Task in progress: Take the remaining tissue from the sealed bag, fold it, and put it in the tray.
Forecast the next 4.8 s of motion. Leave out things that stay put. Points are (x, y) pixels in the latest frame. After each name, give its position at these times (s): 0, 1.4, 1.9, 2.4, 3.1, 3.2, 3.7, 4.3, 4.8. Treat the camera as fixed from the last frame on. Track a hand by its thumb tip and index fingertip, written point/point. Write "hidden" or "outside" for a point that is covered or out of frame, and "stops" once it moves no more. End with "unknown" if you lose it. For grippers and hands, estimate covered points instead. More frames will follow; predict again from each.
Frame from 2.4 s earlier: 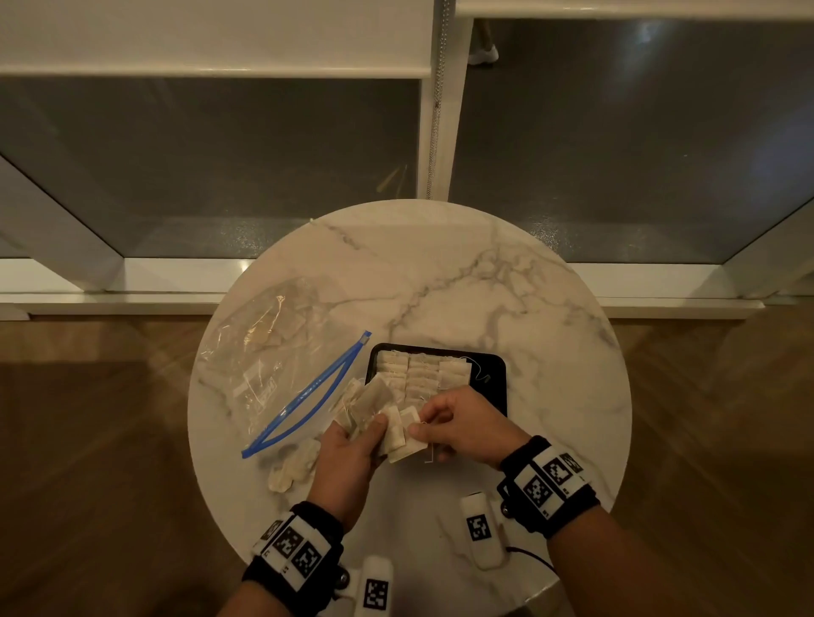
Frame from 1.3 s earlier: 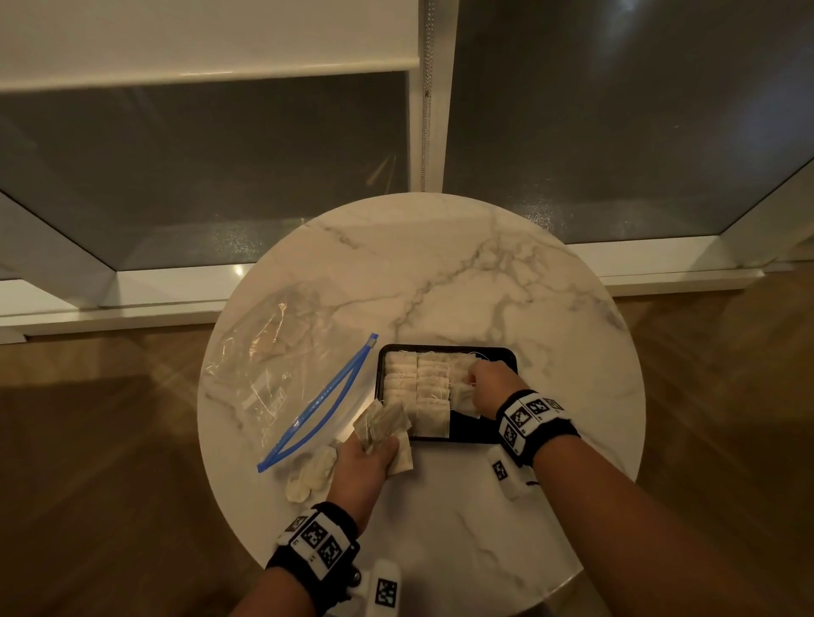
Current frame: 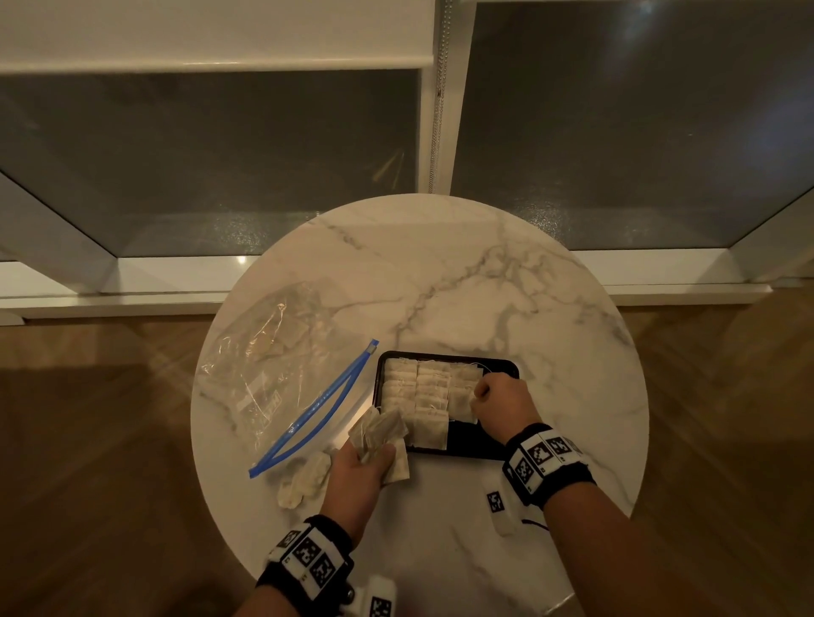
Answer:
white tissue sachet: hidden (402, 405) (412, 406) (426, 428) (480, 411) (476, 411) (461, 415) (460, 411) (467, 412)
left hand: (388, 447)/(388, 428) (394, 431)/(397, 410) (389, 434)/(391, 412) (396, 447)/(399, 421) (391, 450)/(393, 431) (394, 450)/(395, 433) (392, 450)/(392, 432) stops
right hand: (485, 400)/(477, 403) (417, 418)/(415, 404) (427, 403)/(427, 409) (431, 417)/(435, 417) (493, 395)/(486, 396) (492, 401)/(482, 399) (475, 402)/(466, 406) (473, 395)/(466, 402) (480, 392)/(476, 375)

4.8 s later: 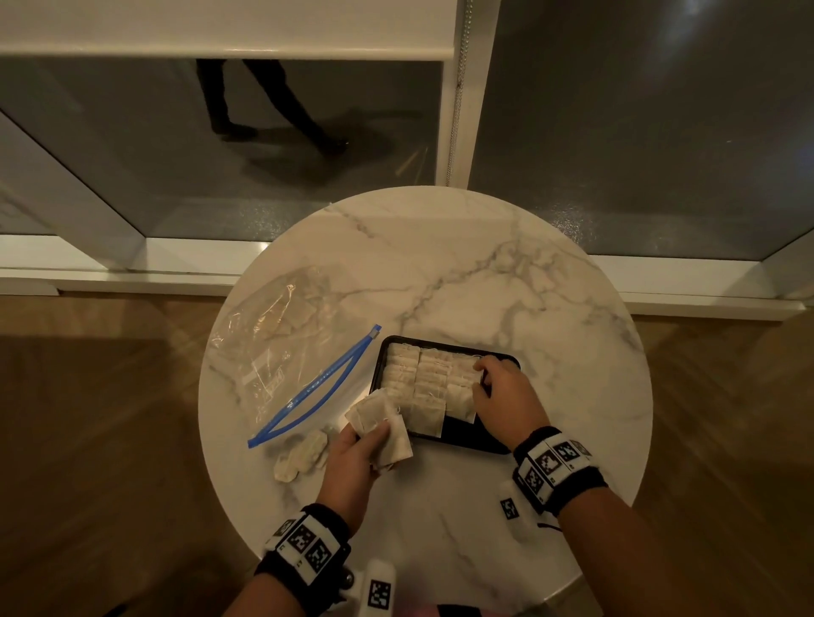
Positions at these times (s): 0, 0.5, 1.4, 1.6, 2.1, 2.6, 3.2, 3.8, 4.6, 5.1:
bunch of white tissue sachets: (379, 422) (401, 412) (412, 425) (411, 425) (397, 428) (388, 430) (380, 432) (380, 424) stops
white tissue sachet: hidden (423, 430) (444, 447) (445, 445) (439, 445) (476, 433) (478, 448) (477, 411) (477, 402) (467, 405)
left hand: (384, 427)/(386, 411) (411, 415)/(416, 394) (415, 423)/(425, 409) (415, 425)/(427, 410) (406, 435)/(416, 417) (387, 435)/(393, 418) (378, 437)/(383, 419) (376, 430)/(381, 413) (381, 427)/(385, 415) (382, 425)/(384, 413)
right hand: (478, 383)/(475, 367) (434, 435)/(440, 436) (447, 443)/(445, 435) (452, 435)/(452, 430) (451, 435)/(467, 444) (484, 436)/(472, 412) (472, 434)/(469, 431) (485, 400)/(481, 398) (494, 392)/(475, 393) (473, 396)/(471, 391)

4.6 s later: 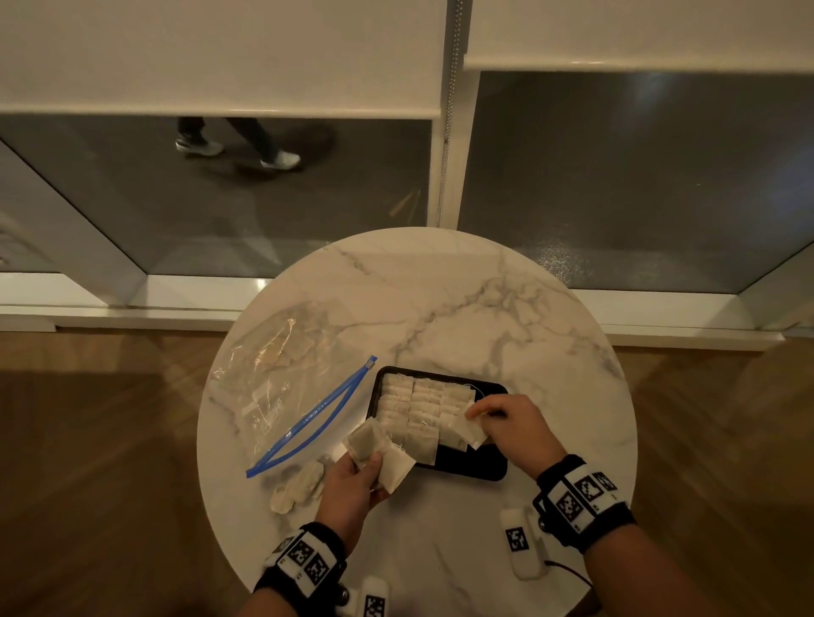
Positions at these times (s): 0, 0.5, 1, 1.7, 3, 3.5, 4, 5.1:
white tissue sachet: (468, 429) (459, 432) (453, 440) (452, 441) (450, 447) hidden hidden hidden
white tissue sachet: hidden hidden hidden hidden (480, 439) (454, 444) (449, 445) hidden
left hand: (377, 455)/(381, 443) (377, 453)/(380, 441) (377, 451)/(379, 438) (377, 448)/(380, 434) (377, 460)/(382, 445) (377, 459)/(382, 447) (378, 457)/(381, 444) (396, 461)/(406, 458)
right hand: (484, 419)/(466, 419) (465, 423)/(462, 418) (462, 428)/(450, 426) (458, 413)/(453, 406) (491, 430)/(488, 432) (465, 434)/(456, 433) (464, 439)/(454, 435) (428, 435)/(426, 432)

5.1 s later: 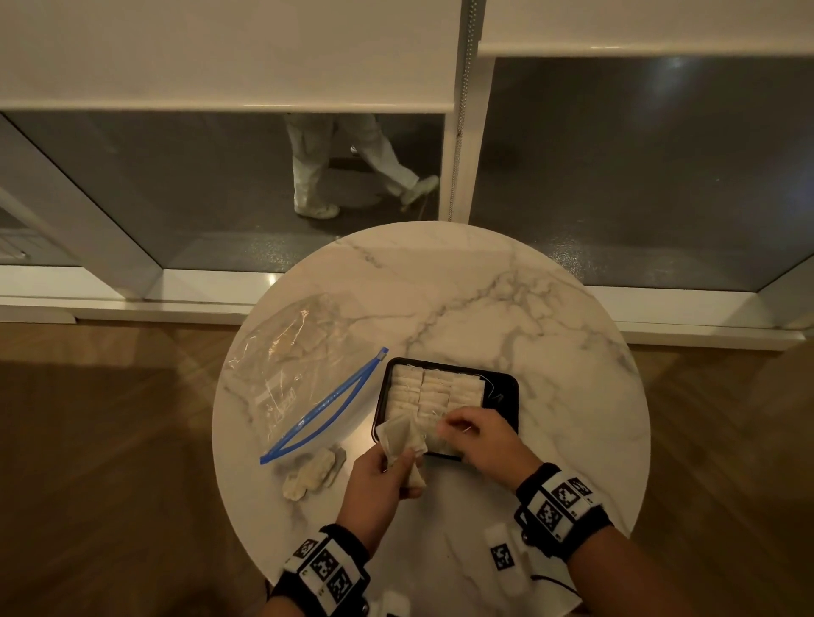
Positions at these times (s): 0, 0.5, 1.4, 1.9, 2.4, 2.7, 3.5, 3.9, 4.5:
bunch of white tissue sachets: (402, 444) (411, 453) (418, 455) (415, 451) (408, 464) (411, 458) (411, 471) (412, 477) (414, 481)
white tissue sachet: hidden hidden hidden hidden (435, 462) (439, 492) (457, 439) (447, 440) (446, 439)
left hand: (407, 450)/(417, 447) (420, 466)/(423, 483) (340, 480)/(347, 466) (400, 449)/(412, 445) (403, 456)/(405, 449) (395, 451)/(397, 446) (399, 459)/(403, 463) (401, 467)/(407, 467) (402, 473)/(408, 474)
right hand: (439, 425)/(437, 423) (423, 455)/(421, 442) (429, 453)/(431, 447) (429, 452)/(429, 445) (435, 445)/(437, 439) (444, 484)/(436, 468) (458, 430)/(451, 425) (457, 436)/(448, 426) (452, 445)/(452, 428)

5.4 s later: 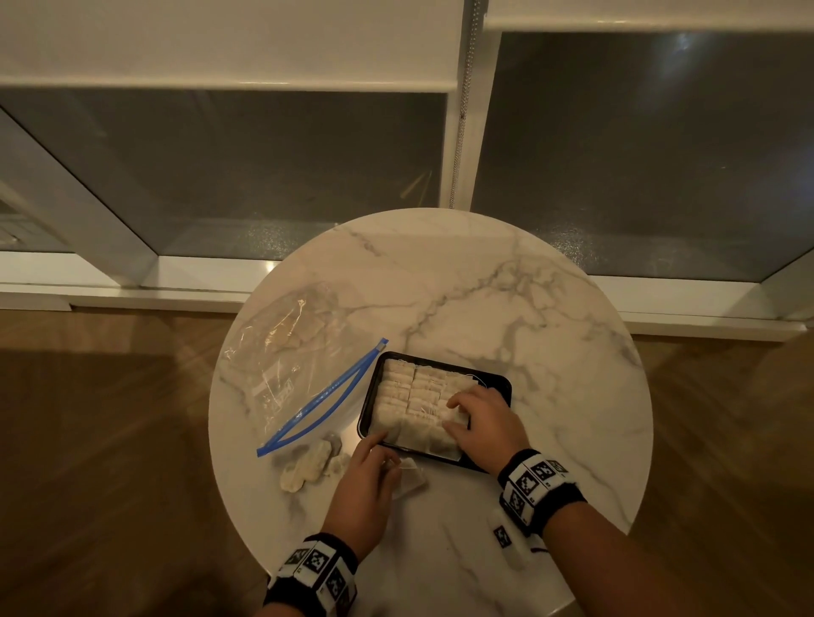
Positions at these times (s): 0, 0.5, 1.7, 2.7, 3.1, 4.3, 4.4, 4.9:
bunch of white tissue sachets: (408, 477) (427, 452) (408, 472) (408, 468) (407, 460) (481, 387) (484, 388) (488, 388)
white tissue sachet: hidden (450, 455) (488, 395) (480, 390) (482, 386) hidden hidden hidden
left hand: (395, 469)/(402, 470) (439, 445)/(433, 445) (407, 451)/(406, 452) (406, 449)/(405, 450) (411, 452)/(407, 454) (466, 380)/(475, 382) (474, 381)/(481, 386) (482, 375)/(488, 376)
right hand: (444, 420)/(448, 406) (463, 447)/(458, 441) (503, 387)/(500, 386) (482, 379)/(479, 377) (500, 386)/(497, 375) (488, 481)/(499, 428) (488, 474)/(501, 423) (490, 460)/(490, 429)

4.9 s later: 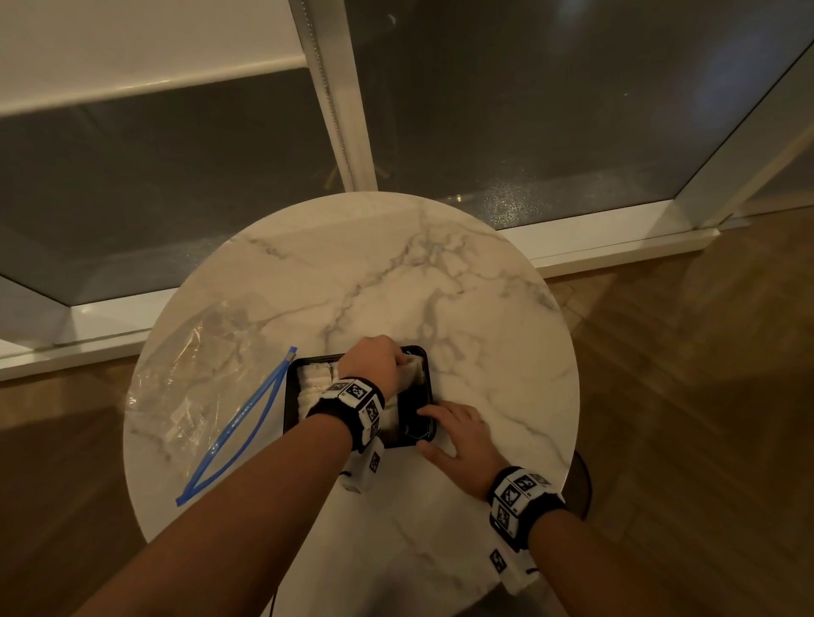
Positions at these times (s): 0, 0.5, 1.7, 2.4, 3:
left hand: (398, 359)/(408, 358) (394, 363)/(401, 364) (402, 365)/(397, 365) (331, 445)/(287, 418) (329, 446)/(289, 417)
right hand: (421, 443)/(419, 411) (421, 439)/(419, 414) (418, 443)/(417, 411) (403, 395)/(400, 401) (399, 386)/(397, 394)

